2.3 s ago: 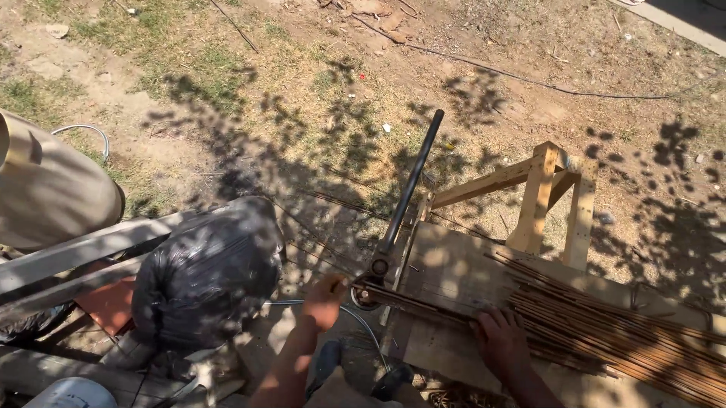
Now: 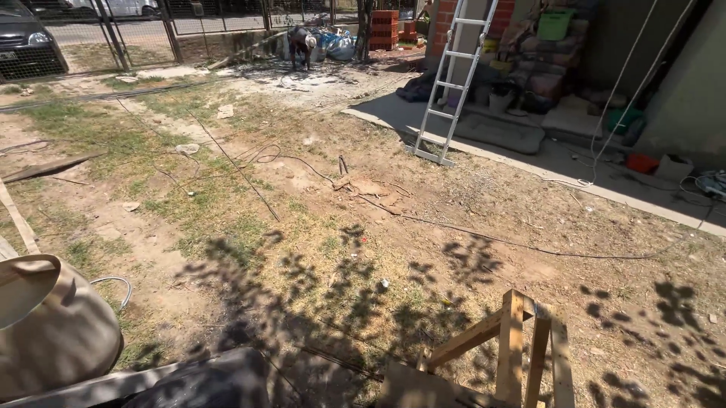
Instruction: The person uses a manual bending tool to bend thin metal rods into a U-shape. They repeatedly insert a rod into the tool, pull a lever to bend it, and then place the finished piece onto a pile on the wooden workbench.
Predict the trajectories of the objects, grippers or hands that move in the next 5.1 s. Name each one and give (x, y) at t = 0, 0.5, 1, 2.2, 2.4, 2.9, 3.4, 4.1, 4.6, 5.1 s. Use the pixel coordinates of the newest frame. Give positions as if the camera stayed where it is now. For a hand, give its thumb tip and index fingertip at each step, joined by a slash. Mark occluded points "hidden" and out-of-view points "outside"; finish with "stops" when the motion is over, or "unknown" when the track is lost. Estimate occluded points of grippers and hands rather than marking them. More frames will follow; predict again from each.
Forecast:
black metal lever of the rod bender: (403, 339) (403, 339) (403, 339) (403, 339) (403, 339) (403, 339) (417, 348) (227, 372) outside outside

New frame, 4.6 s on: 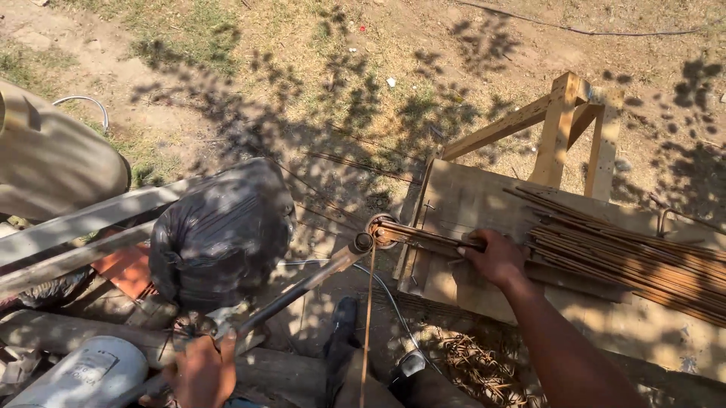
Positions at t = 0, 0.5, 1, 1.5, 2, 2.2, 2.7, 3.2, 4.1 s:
black metal lever of the rod bender: (244, 326) (244, 297) (301, 140) (288, 146) (294, 142) (293, 143) (282, 150) (242, 249) (248, 304)
thin rusty metal rod: (372, 258) (371, 256) (391, 273) (364, 226) (362, 222) (364, 223) (356, 225) (371, 239) (377, 242)
left hand: (231, 330)/(210, 353) (353, 308)/(339, 249) (337, 200)/(362, 176) (335, 220)/(356, 192) (340, 219)/(360, 196) (341, 225)/(356, 194) (308, 155)/(290, 145) (199, 231)/(186, 249) (363, 341)/(350, 277)
right hand: (460, 249)/(470, 240) (453, 272)/(467, 263) (371, 301)/(363, 293) (406, 291)/(374, 296) (405, 293)/(377, 302) (408, 290)/(379, 302) (403, 294)/(376, 306) (411, 288)/(380, 303) (408, 286)/(381, 299)

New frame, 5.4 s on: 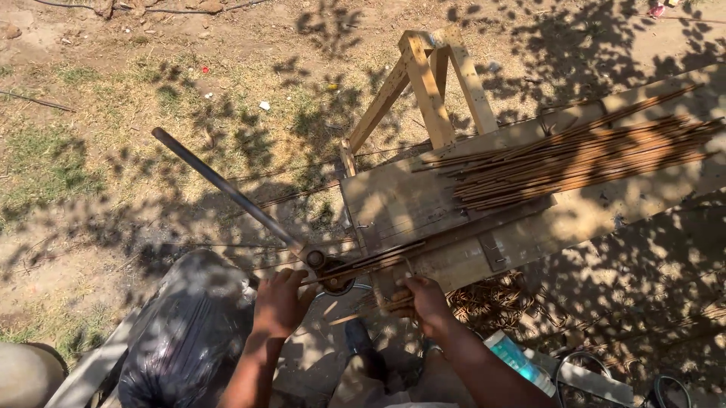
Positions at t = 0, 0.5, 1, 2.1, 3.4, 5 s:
black metal lever of the rod bender: (233, 194) (233, 194) (233, 194) (343, 144) outside (208, 228)
thin rusty metal rod: (357, 265) (383, 270) (394, 263) (389, 267) (371, 263) (398, 332)
left hand: (316, 287)/(307, 279) (417, 266)/(425, 254) (402, 258)/(414, 236) (351, 178)/(346, 171) outside (377, 316)/(369, 310)
right hand: (404, 276)/(396, 287) (424, 262)/(409, 273) (417, 262)/(406, 263) (424, 274)/(419, 271) (421, 258)/(415, 272) (433, 343)/(423, 357)

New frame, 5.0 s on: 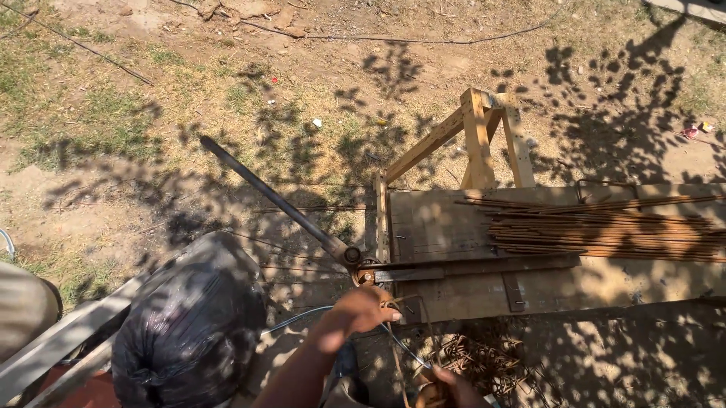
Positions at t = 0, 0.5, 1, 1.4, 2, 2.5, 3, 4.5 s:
black metal lever of the rod bender: (276, 197) (276, 197) (406, 184) (398, 168) (398, 168) (398, 168) (398, 168) (413, 155)
thin rusty metal rod: (411, 340) (438, 324) (411, 317) (380, 317) (375, 319) (374, 320) (371, 321) (376, 314)
left hand: (399, 315)/(391, 310) (390, 268)/(397, 259) (398, 283)/(399, 265) (373, 256)/(373, 247) (364, 273)/(355, 276) (355, 281)/(336, 287) (356, 276)/(353, 286) (395, 200)/(398, 192)
right hand: (439, 363)/(426, 374) (441, 379)/(484, 347) (397, 338)/(442, 313) (362, 335)/(411, 309) (360, 332)/(402, 311) (371, 302)/(399, 301) (365, 315)/(395, 306) (366, 311)/(400, 302)

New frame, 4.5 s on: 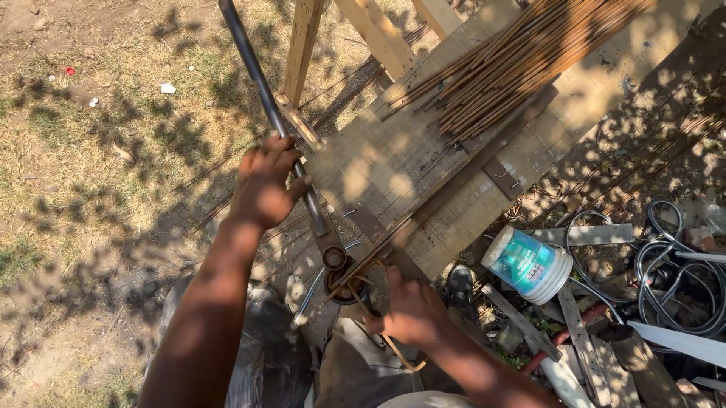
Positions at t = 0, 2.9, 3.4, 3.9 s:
black metal lever of the rod bender: (276, 122) (424, 12) (424, 12) (454, 22)
right hand: (365, 320)/(391, 275) (599, 48)/(596, 23) (588, 36)/(577, 20) (585, 31)/(577, 19)

